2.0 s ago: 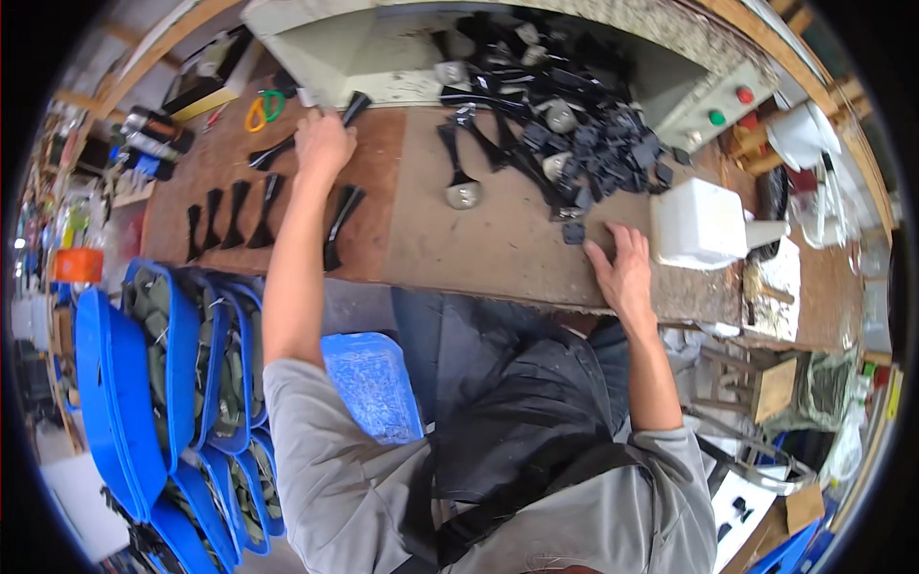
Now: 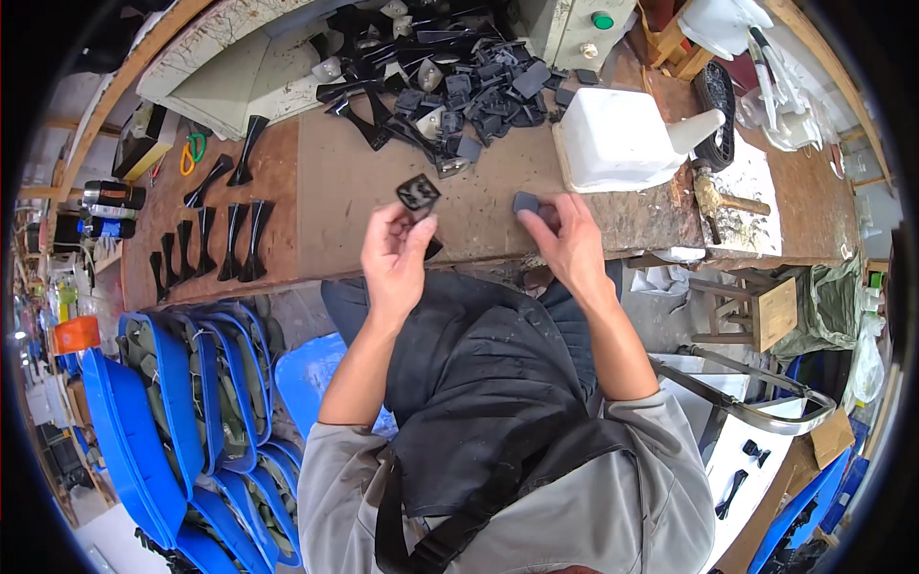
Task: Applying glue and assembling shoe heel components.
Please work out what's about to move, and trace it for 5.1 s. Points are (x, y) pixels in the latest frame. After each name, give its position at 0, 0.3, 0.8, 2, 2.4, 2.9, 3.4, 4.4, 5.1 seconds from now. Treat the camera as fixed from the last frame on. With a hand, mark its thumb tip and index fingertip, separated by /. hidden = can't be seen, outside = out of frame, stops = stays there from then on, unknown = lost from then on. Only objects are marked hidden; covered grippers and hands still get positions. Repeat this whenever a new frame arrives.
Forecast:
glossy black shoe heel: (421, 212) (459, 211) (517, 211) (516, 215) (521, 212) (515, 210) (505, 270) (476, 359) (280, 220)
dark grey square heel tip: (526, 204) (529, 202) (642, 112) (622, 145) (555, 194) (540, 197) (529, 215) (507, 283) (284, 195)
left hand: (421, 222)/(408, 207) (462, 223)/(451, 204) (517, 226)/(511, 205) (511, 228)/(506, 210) (518, 227)/(512, 208) (518, 227)/(512, 207) (504, 279)/(516, 281) (441, 346)/(491, 371) (292, 226)/(282, 231)
right hand: (532, 229)/(547, 205) (536, 218)/(541, 202) (649, 135)/(656, 115) (635, 168)/(631, 139) (570, 227)/(567, 188) (554, 226)/(546, 190) (535, 287)/(537, 203) (486, 345)/(506, 272) (478, 183)/(492, 155)

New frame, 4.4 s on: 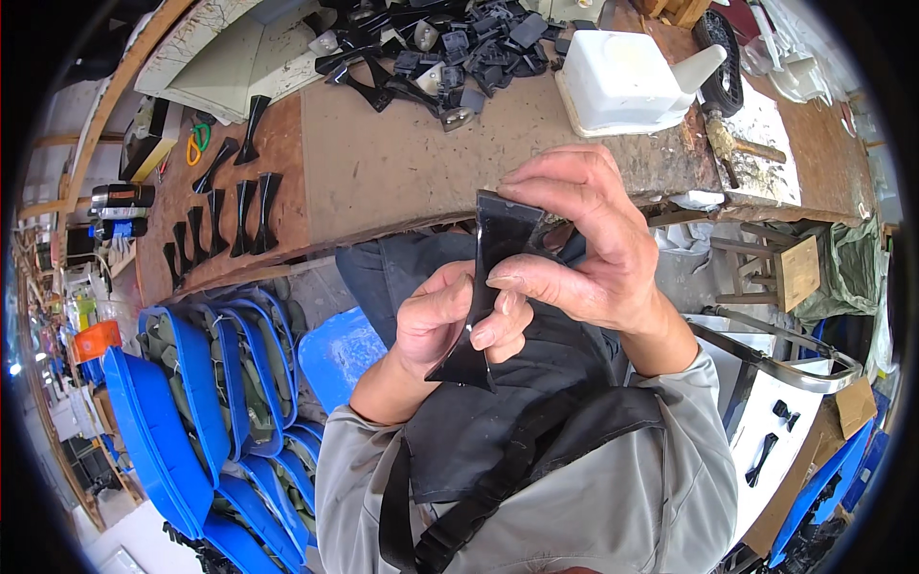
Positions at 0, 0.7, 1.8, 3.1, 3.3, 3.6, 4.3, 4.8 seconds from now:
glossy black shoe heel: (484, 287) (286, 192) (287, 203) stops
glossy black shoe heel: (422, 99) (422, 99) (416, 119) (452, 218) (393, 154) (513, 160) (532, 159) (530, 159)
dark grey square heel tip: (511, 204) (290, 168) hidden hidden hidden hidden hidden hidden
dark grey square heel tip: (472, 100) (472, 100) (511, 149) (507, 144) (566, 152) (633, 61) (642, 42) (610, 77)
left hand: (447, 281)/(504, 307) (299, 198)/(290, 205) (424, 147)/(411, 135) (427, 214)/(419, 190) (418, 168)/(401, 160) (512, 173)/(506, 158) (530, 179)/(522, 159) (527, 178)/(521, 158)
right hand: (497, 279)/(510, 193) (483, 136)/(495, 107) (523, 169)/(525, 146) (513, 164)/(517, 144) (565, 181)/(593, 136) (636, 99)/(643, 72) (656, 71)/(656, 52) (629, 112)/(622, 80)

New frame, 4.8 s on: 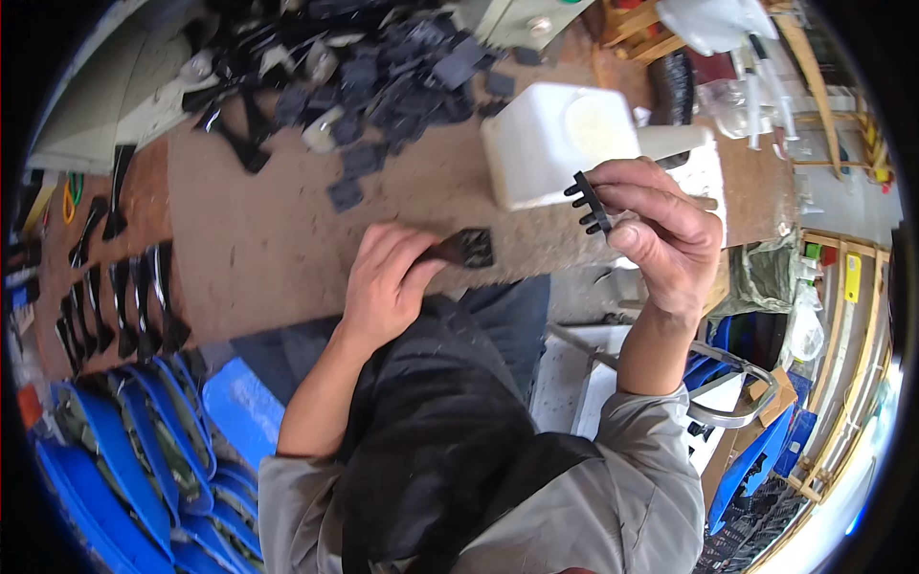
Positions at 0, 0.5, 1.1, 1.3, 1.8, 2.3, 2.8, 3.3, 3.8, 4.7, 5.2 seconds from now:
glossy black shoe heel: (448, 251) (444, 250) (458, 380) (468, 470) (198, 268) (181, 274) stops
glossy black shoe heel: (234, 141) (234, 141) (234, 141) (234, 141) (234, 141) (236, 132) (230, 220) (309, 340) (324, 494) (426, 242) (428, 252)
dark grey square heel tip: (592, 204) (489, 244) (483, 291) (487, 365) (194, 224) hidden hidden hidden hidden hidden hidden
dark grey square heel tip: (345, 194) (345, 194) (345, 194) (345, 194) (345, 194) (345, 194) (447, 243) (447, 247) (445, 242) (614, 129) (610, 129)
left hand: (440, 263)/(434, 239) (440, 263)/(435, 239) (451, 373)/(456, 365) (448, 449)/(465, 434) (215, 274)/(211, 282) (271, 118)/(236, 135) (243, 230)/(253, 209) (296, 284)/(258, 218) (372, 393)/(368, 390) (426, 254)/(415, 231) (433, 265)/(423, 240)
right hand: (596, 237)/(596, 188) (504, 275)/(498, 235) (476, 371)/(482, 290) (472, 430)/(487, 377) (409, 247)/(420, 209) (378, 191)/(388, 166) (476, 243)/(481, 222) (454, 247)/(462, 230) (451, 241)/(458, 222) (607, 148)/(617, 128) (617, 154)/(624, 132)

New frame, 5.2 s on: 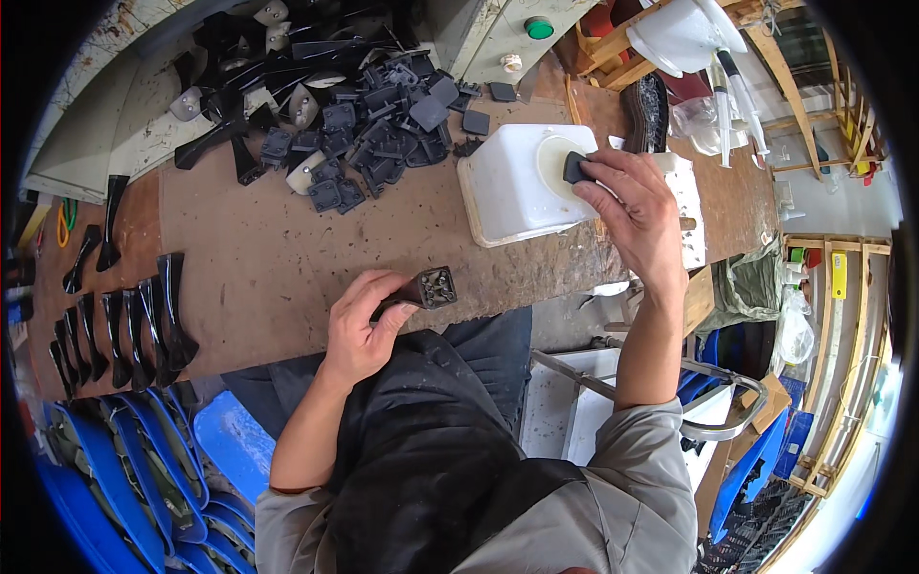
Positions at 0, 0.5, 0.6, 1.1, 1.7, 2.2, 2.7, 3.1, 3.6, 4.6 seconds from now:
glossy black shoe heel: (408, 294) (415, 293) (415, 293) (405, 298) (414, 424) (166, 355) (56, 265) (56, 291) stops
glossy black shoe heel: (210, 141) (210, 141) (210, 141) (210, 141) (210, 141) (210, 141) (210, 141) (210, 141) (208, 165) (263, 274)
dark grey square heel tip: (576, 168) (500, 295) (453, 304) (422, 303) (438, 412) (148, 321) (64, 243) hidden hidden hidden
left hand: (414, 305)/(404, 281) (417, 302)/(409, 279) (419, 303)/(413, 278) (417, 307)/(409, 281) (414, 420)/(427, 402) (184, 347)/(183, 338) (59, 272)/(57, 269) (98, 210)/(98, 201) (198, 188)/(194, 149) (291, 271)/(258, 225)
right hand: (587, 189)/(593, 166) (533, 305)/(527, 260) (496, 319)/(491, 273) (458, 318)/(450, 280) (438, 419)/(438, 343) (392, 281)/(397, 244) (382, 281)/(386, 255) (369, 287)/(372, 259) (379, 188)/(392, 168) (398, 301)/(397, 268)

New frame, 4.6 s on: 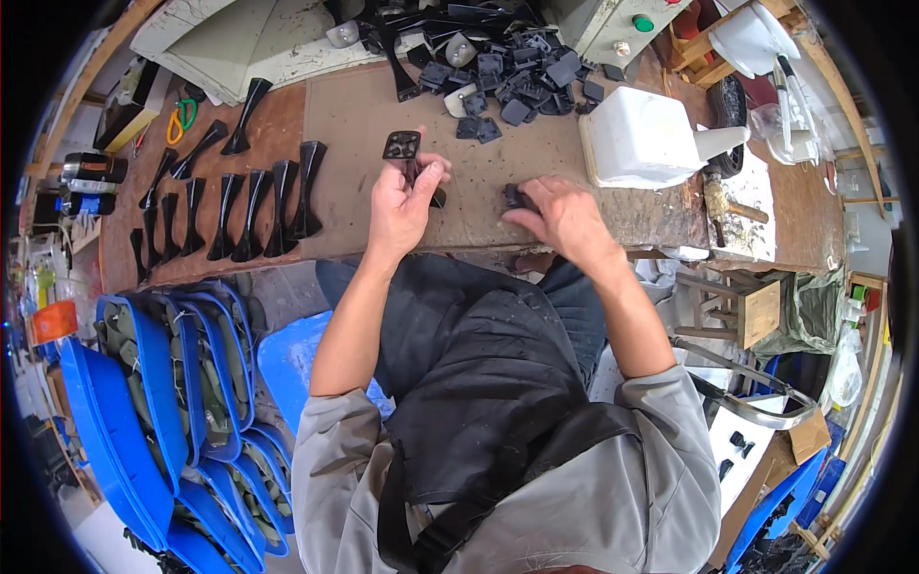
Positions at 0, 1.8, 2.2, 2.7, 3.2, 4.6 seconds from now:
glossy black shoe heel: (411, 166) (535, 260) (523, 187) (534, 195) (532, 200) (543, 195)
dark grey square heel tip: (515, 197) (580, 189) (688, 134) (667, 126) (678, 130) (558, 179)
left hand: (438, 168)/(412, 130) (542, 265)/(544, 241) (523, 208)/(516, 190) (527, 216)/(520, 196) (525, 219)/(519, 200) (535, 211)/(531, 199)
right hand: (518, 221)/(522, 193) (587, 211)/(586, 185) (692, 157)/(695, 137) (675, 144)/(679, 127) (683, 153)/(685, 132) (568, 217)/(567, 177)

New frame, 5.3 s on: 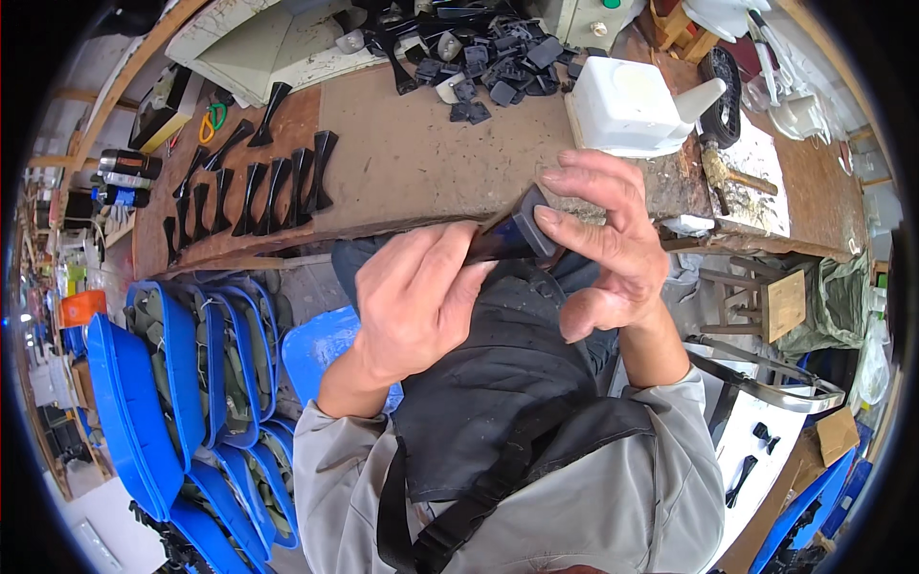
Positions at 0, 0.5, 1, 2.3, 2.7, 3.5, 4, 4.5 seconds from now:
glossy black shoe heel: (495, 241) (358, 206) (299, 108) (291, 119) stops
glossy black shoe heel: (396, 63) (396, 63) (396, 63) (428, 150) (449, 146) (484, 175) (489, 163) (510, 176)
dark grey square heel tip: (537, 222) (388, 171) (313, 96) hidden hidden hidden hidden hidden
dark grey square heel tip: hidden hidden hidden (514, 169) (515, 169) (596, 124) (651, 97) (637, 91)
left hand: (486, 265)/(477, 230) (379, 208)/(367, 203) (308, 110)/(294, 110) (419, 176)/(437, 149) (445, 160)/(443, 141) (470, 195)/(459, 173) (503, 180)/(495, 167) (507, 189)/(501, 172)
right hand: (548, 348)/(534, 218) (515, 180)/(518, 159) (498, 176)/(506, 163) (520, 179)/(526, 157) (518, 183)/(523, 166) (567, 181)/(567, 162) (661, 116)/(661, 99) (644, 107)/(649, 93)

